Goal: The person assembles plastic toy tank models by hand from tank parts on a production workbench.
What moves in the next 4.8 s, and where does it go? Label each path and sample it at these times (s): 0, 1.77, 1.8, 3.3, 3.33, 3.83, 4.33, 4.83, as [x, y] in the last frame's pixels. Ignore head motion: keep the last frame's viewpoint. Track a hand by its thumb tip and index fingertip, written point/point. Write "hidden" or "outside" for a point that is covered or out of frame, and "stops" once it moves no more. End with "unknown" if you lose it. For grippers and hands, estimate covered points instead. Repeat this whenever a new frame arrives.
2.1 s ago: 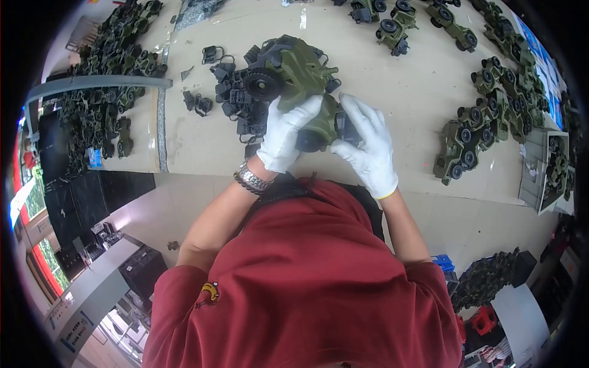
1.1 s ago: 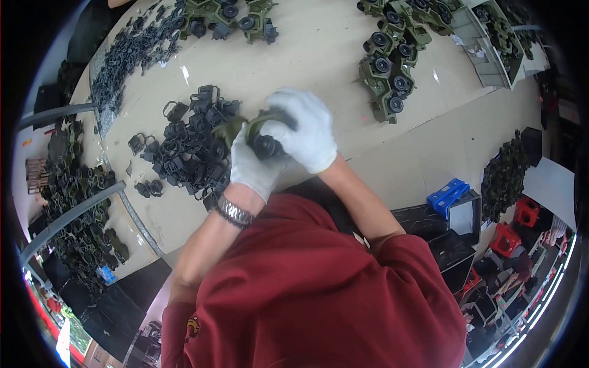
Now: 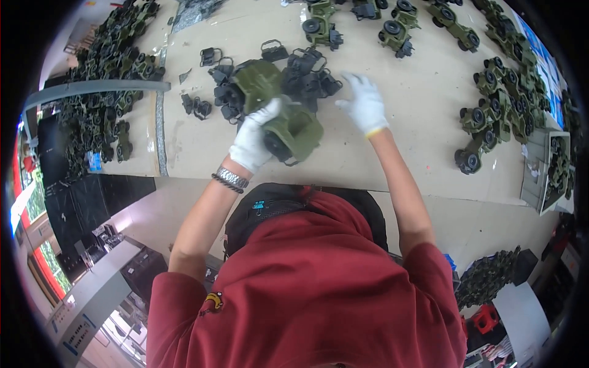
green toy vehicle: [278, 110] [314, 105] [316, 105] [338, 26] [337, 9] [316, 19] stops
green toy vehicle: [476, 150] [476, 150] [476, 150] [485, 153] [482, 149] [437, 150] [231, 107] [255, 96]
black plastic seat part: [328, 85] [363, 142] [363, 141] hidden hidden [335, 34] stops
black plastic seat part: hidden hidden hidden [330, 84] [330, 84] [330, 84] [322, 84] [320, 120]
left hand: [273, 99]/[286, 99] [336, 114]/[336, 104] [338, 115]/[336, 103] [355, 9]/[371, 28] outside/[364, 20] [379, 130]/[421, 110] [242, 104]/[243, 94] [281, 102]/[279, 87]
right hand: [341, 97]/[342, 72] [353, 158]/[363, 121] [353, 158]/[360, 121] [465, 151]/[489, 160] [465, 150]/[487, 159] [438, 168]/[436, 160] [319, 96]/[325, 71] [314, 142]/[312, 100]

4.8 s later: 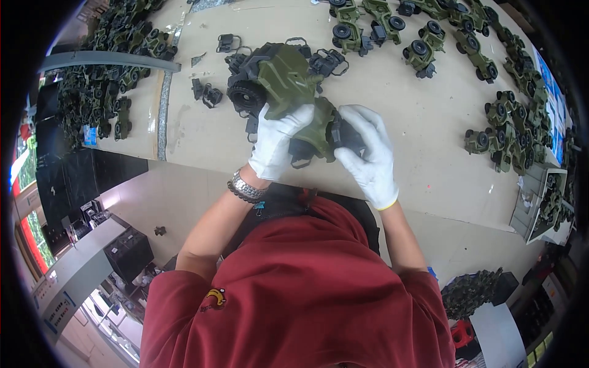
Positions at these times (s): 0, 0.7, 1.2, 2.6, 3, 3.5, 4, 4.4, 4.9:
green toy vehicle: [290, 99] [350, 101] [384, 144] [438, 7] [438, 7] hidden hidden hidden hidden
green toy vehicle: [476, 55] [476, 55] [476, 55] [473, 58] [437, 79] [438, 48] hidden hidden hidden
bunch of green toy vehicles: hidden hidden [498, 133] [498, 133] [498, 133] [498, 133] [495, 137] [479, 125] [435, 108]
black plastic seat part: [348, 134] [379, 151] [402, 146] [426, 18] [426, 18] hidden hidden hidden hidden
left hand: [310, 108]/[308, 91] [355, 117]/[350, 98] [362, 122]/[381, 132] [367, 23]/[360, 21] [403, 85]/[399, 75] [402, 91]/[394, 81] [398, 115]/[393, 105] [442, 130]/[440, 108] [425, 144]/[436, 112]
right hand: [336, 154]/[342, 112] [361, 166]/[382, 127] [365, 173]/[410, 137] [475, 81]/[485, 70] [453, 97]/[465, 91] [443, 68]/[459, 70] [498, 113]/[513, 127] [492, 135]/[496, 142] [435, 130]/[451, 125]

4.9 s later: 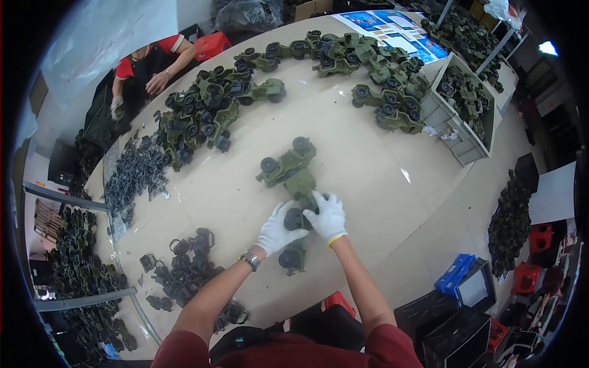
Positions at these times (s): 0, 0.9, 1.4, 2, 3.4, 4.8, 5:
bunch of green toy vehicles: [294, 193] [273, 223] [273, 223] [273, 223] [273, 223] hidden hidden
green toy vehicle: hidden [332, 65] [331, 93] [343, 103] [343, 103] hidden hidden
bunch of green toy vehicles: hidden [306, 47] [306, 47] [299, 53] [333, 89] [356, 154] [356, 171]
left hand: [306, 234]/[293, 200] [333, 148]/[315, 120] [304, 116]/[288, 99] [299, 113]/[287, 99] [323, 66]/[313, 64] [356, 135]/[348, 113] [354, 152]/[351, 128]
right hand: [306, 212]/[315, 192] [322, 45]/[326, 29] [331, 84]/[321, 72] [299, 60]/[296, 51] [330, 69]/[335, 65] [350, 88]/[353, 84] [343, 101]/[345, 96]

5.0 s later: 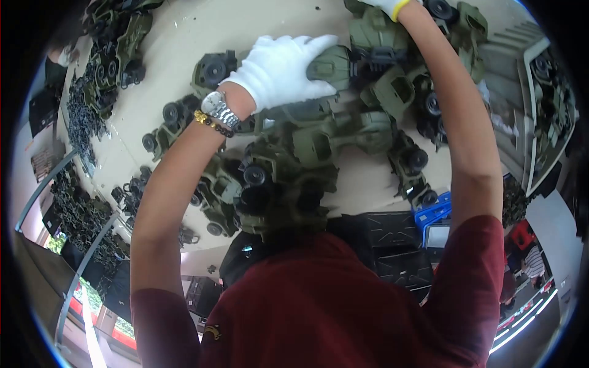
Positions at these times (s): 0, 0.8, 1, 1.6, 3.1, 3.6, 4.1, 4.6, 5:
bunch of green toy vehicles: [331, 97] [285, 79] [285, 79] [285, 79] hidden hidden hidden hidden hidden
green toy vehicle: [411, 170] [406, 160] [422, 158] [210, 287] [138, 263] [139, 281] [160, 280] [114, 126] [108, 158]
green toy vehicle: hidden hidden hidden [165, 142] [165, 142] [165, 142] [165, 142] [165, 142] [141, 136]
black plastic seat part: hidden hidden hidden hidden [151, 276] [157, 302] [149, 290] hidden hidden
left hand: [323, 84]/[330, 37] [245, 234]/[233, 206] [245, 245]/[240, 229] [210, 293]/[222, 273] [141, 273]/[136, 262] [145, 292]/[136, 281] [153, 270]/[155, 269] [151, 269]/[163, 252] [158, 270]/[166, 260]
right hand: outside [398, 199]/[424, 165] [413, 193]/[438, 171] [215, 310]/[192, 286] [159, 278]/[140, 271] [163, 305]/[140, 291] [164, 295]/[143, 288] [122, 128]/[136, 98] [179, 120]/[157, 111]

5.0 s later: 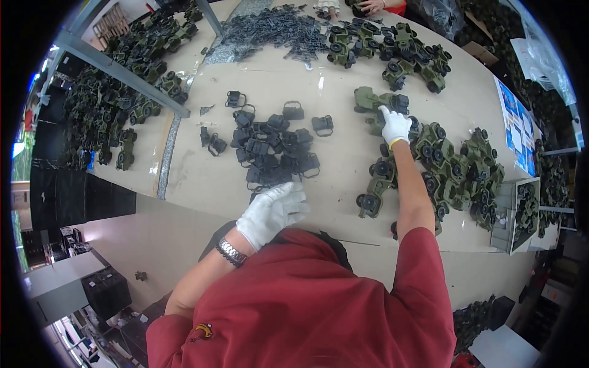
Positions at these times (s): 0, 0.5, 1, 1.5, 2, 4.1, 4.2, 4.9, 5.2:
green toy vehicle: [368, 79] [355, 81] stops
green toy vehicle: [381, 102] [318, 145] [242, 173] [229, 170] [246, 166] [323, 142] [334, 129] [394, 90] [394, 90]
green toy vehicle: [377, 189] [377, 189] [377, 189] [377, 189] [377, 189] [377, 189] [377, 188] [376, 180] [273, 176]
black plastic seat part: [322, 125] [323, 125] [323, 125] [331, 154] [295, 179] hidden hidden [396, 105] [396, 105]
left hand: [285, 181]/[299, 184] [264, 130]/[299, 147] [239, 171]/[258, 152] [227, 163]/[244, 152] [266, 174]/[261, 156] [304, 163]/[324, 175] [311, 163]/[328, 175] [321, 182]/[324, 185] [285, 166]/[289, 168]
right hand: [390, 123]/[383, 105] [332, 144]/[305, 133] [330, 131]/[315, 120] [329, 163]/[329, 142] [286, 198]/[284, 162] [364, 136]/[360, 137] [378, 128]/[371, 130] [356, 194]/[382, 189] [290, 219]/[290, 183]

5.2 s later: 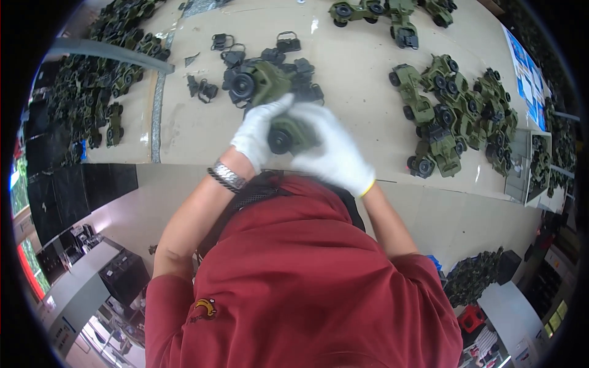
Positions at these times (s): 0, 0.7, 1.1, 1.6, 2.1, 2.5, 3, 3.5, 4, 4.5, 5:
green toy vehicle: [274, 106] [249, 115] [258, 99] [276, 94] [279, 106] [300, 126] hidden hidden hidden hidden hidden
green toy vehicle: [412, 93] [412, 93] [412, 93] [412, 93] [412, 93] [412, 93] [412, 93] [392, 79] [240, 105] [240, 98] [273, 88]
black plastic seat part: [313, 94] [333, 116] [338, 110] [324, 128] [330, 123] [344, 114] hidden hidden hidden hidden hidden
black plastic seat part: hidden hidden hidden hidden hidden hidden hidden [307, 66] [308, 69] [307, 109] [329, 120]
left hand: [288, 94]/[292, 97] [244, 101]/[255, 98] [270, 98]/[272, 89] [297, 103]/[291, 86] [279, 89]/[300, 91] [296, 105]/[325, 116] [337, 123]/[346, 130] [318, 105]/[322, 112] [238, 96]/[250, 90] [249, 94]/[253, 87] [288, 95]/[286, 82]
right hand: [299, 155]/[296, 111] [337, 132]/[330, 109] [325, 127]/[328, 87] [312, 149]/[322, 99] [308, 170]/[323, 86] [331, 112]/[340, 102] [427, 39]/[439, 41] [390, 95]/[406, 81] [315, 77]/[299, 58] [307, 136]/[296, 81] [321, 149]/[321, 90]

